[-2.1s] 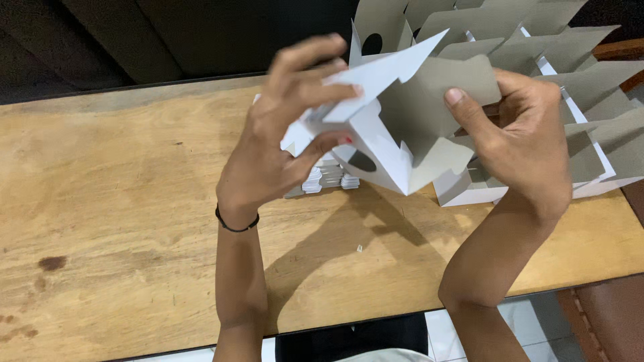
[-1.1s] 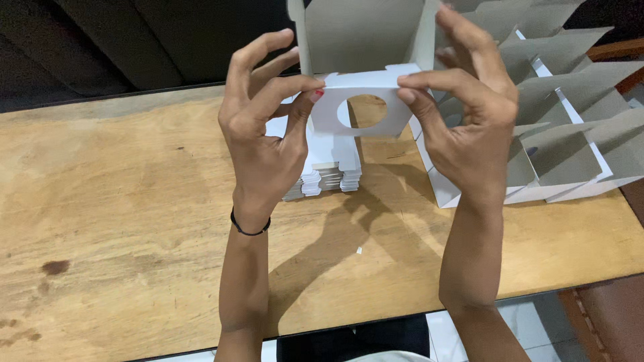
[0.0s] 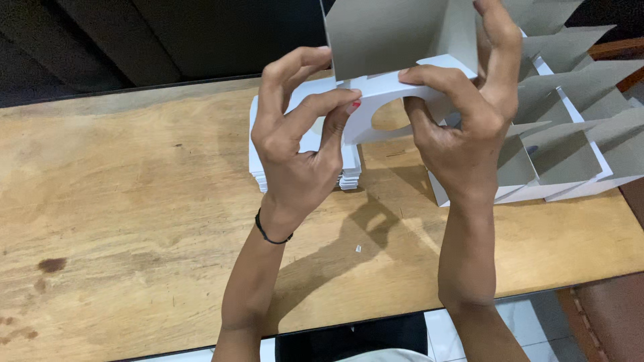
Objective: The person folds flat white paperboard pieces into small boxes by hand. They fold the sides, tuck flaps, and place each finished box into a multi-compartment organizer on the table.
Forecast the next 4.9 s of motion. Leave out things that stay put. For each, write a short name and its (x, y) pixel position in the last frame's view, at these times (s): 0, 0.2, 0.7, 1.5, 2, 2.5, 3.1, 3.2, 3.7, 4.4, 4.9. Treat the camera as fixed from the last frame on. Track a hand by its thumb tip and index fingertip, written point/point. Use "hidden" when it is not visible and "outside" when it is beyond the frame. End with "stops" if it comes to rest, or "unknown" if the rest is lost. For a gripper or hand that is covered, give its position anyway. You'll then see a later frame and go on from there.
white paperboard box with oval window: (401, 68) (409, 69) (373, 73) (356, 72) (371, 78) (359, 67) (388, 64) (390, 65) (334, 64) (363, 74) (380, 75)
left hand: (349, 97)/(358, 97) (362, 112)/(351, 68) (284, 64)/(300, 18) (327, 88)/(289, 40) (345, 102)/(332, 38) (322, 96)/(297, 60) (336, 97)/(297, 47) (326, 95)/(298, 49) (271, 72)/(254, 35) (327, 77)/(313, 40) (326, 77)/(311, 44)
right hand: (426, 80)/(402, 79) (432, 78)/(412, 71) (422, 86)/(378, 91) (389, 127)/(391, 112) (392, 97)/(438, 29) (355, 102)/(362, 82) (378, 91)/(390, 96) (373, 93)/(376, 107) (346, 122)/(341, 104) (367, 142)/(402, 44) (367, 143)/(424, 36)

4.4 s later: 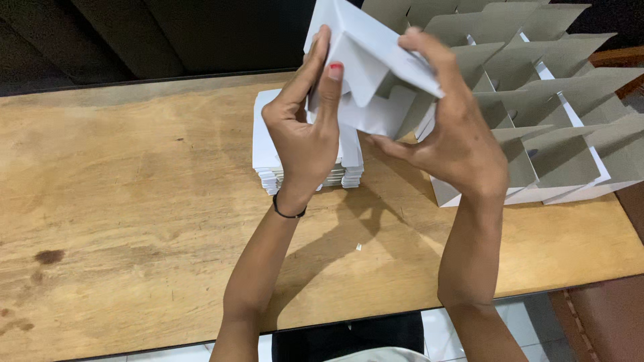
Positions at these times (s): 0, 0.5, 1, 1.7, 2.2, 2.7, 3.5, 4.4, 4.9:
white paperboard box with oval window: (372, 72) (389, 74) (396, 67) (370, 82) (411, 57) (391, 55) (390, 75) (355, 97) (348, 97)
left hand: (337, 74)/(324, 37) (335, 74)/(322, 41) (332, 75)/(323, 45) (331, 70)/(310, 43) (305, 67)/(301, 91) (353, 93)/(324, 77) (323, 85)/(291, 18) (343, 77)/(340, 83) (334, 73)/(328, 82)
right hand: (372, 141)/(411, 44) (373, 141)/(435, 36) (380, 127)/(436, 35) (364, 143)/(398, 67) (397, 112)/(481, 33) (385, 113)/(451, 31) (393, 136)/(452, 47) (376, 75)/(388, 49) (393, 69)/(378, 67)

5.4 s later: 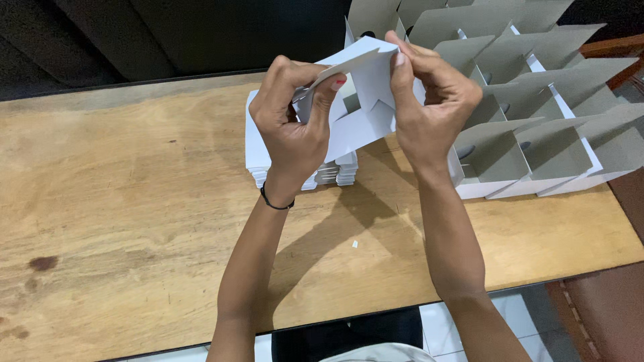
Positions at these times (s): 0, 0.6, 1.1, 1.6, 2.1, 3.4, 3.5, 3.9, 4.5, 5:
white paperboard box with oval window: (349, 96) (332, 87) (316, 82) (320, 85) (345, 92) (363, 46) (357, 48) (337, 60) (349, 78) (345, 78)
left hand: (335, 78)/(334, 86) (302, 61)/(297, 84) (278, 56)/(282, 74) (284, 56)/(285, 72) (337, 78)/(334, 78) (347, 75)/(353, 81) (338, 74)/(347, 72) (314, 69)/(324, 75) (332, 74)/(337, 81) (333, 71)/(320, 107)
right hand: (401, 60)/(391, 51) (378, 64)/(377, 44) (368, 70)/(362, 52) (368, 83)/(367, 49) (360, 77)/(370, 39) (342, 93)/(415, 27) (332, 100)/(416, 32) (329, 140)/(386, 34) (368, 94)/(381, 69) (359, 93)/(375, 79)

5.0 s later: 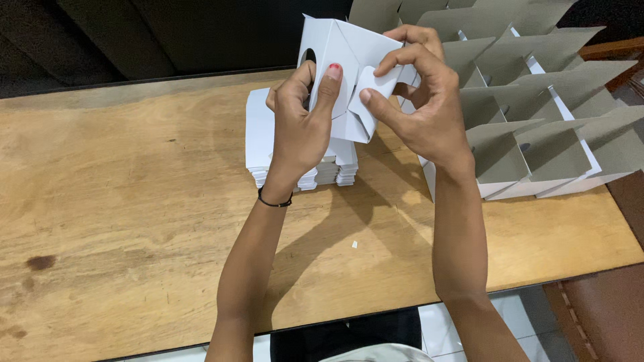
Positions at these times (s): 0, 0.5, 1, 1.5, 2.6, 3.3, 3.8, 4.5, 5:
white paperboard box with oval window: (348, 78) (353, 81) (357, 82) (364, 83) (337, 55) (304, 49) (294, 51) (401, 61) (345, 96)
left hand: (336, 72)/(322, 108) (335, 76)/(340, 96) (336, 78)/(352, 82) (352, 88)/(362, 74) (357, 86)/(345, 80) (324, 73)/(311, 55) (320, 74)/(299, 55) (403, 159)/(372, 112) (337, 149)/(305, 24)
right hand: (362, 94)/(378, 79) (383, 95)/(371, 83) (368, 88)/(382, 61) (384, 77)/(417, 15) (382, 66)/(374, 36) (371, 87)/(364, 29) (360, 84)/(356, 37) (456, 78)/(422, 42) (352, 187)/(369, 57)

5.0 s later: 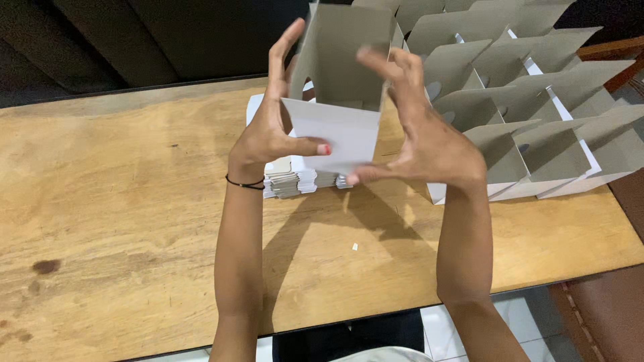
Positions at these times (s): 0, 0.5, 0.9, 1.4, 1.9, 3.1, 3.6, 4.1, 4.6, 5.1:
white paperboard box with oval window: (339, 99) hidden (386, 64) (394, 71) (389, 76) (395, 69) (394, 57) stops
flat white paperboard box blank with oval window: (292, 141) (292, 141) (292, 141) (292, 141) (292, 141) (292, 141) (292, 141) (304, 120) (308, 68) hidden
left hand: (332, 150)/(299, 29) (300, 155)/(310, 60) (284, 67)/(298, 54) (316, 127)/(305, 104) (316, 128)/(306, 104) (316, 126)/(306, 104) (316, 126)/(306, 104) (309, 109)/(280, 79) (288, 79)/(293, 72) (307, 74)/(310, 57)
right hand: (347, 187)/(362, 60) (363, 144)/(353, 115) (398, 91)/(398, 86) (387, 99)/(383, 91) (381, 104)/(377, 94) (381, 102)/(377, 81) (334, 115)/(350, 112) (345, 111)/(349, 118) (374, 67)/(380, 92) (335, 83)/(357, 38)

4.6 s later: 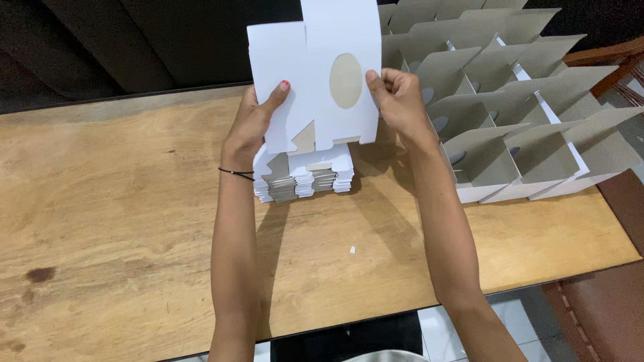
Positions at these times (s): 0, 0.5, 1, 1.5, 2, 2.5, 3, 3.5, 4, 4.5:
flat white paperboard box blank with oval window: (316, 80) (324, 59) (332, 64) (341, 81) (344, 87) (338, 86) (344, 86) (351, 94) (357, 72) (345, 59)
left hand: (286, 88)/(290, 81) (305, 82)/(307, 67) (316, 91)/(322, 86) (338, 127)/(341, 71) (330, 161)/(304, 37) (307, 89)/(292, 53) (278, 70)/(297, 73) (283, 70)/(279, 103) (302, 83)/(314, 83) (278, 72)/(269, 102)
right hand: (369, 76)/(375, 100) (332, 92)/(353, 49) (325, 102)/(353, 69) (327, 126)/(350, 62) (335, 141)/(343, 90) (365, 104)/(375, 66) (399, 67)/(384, 55) (417, 59)/(396, 50) (416, 68)/(400, 54) (408, 73)/(384, 68)

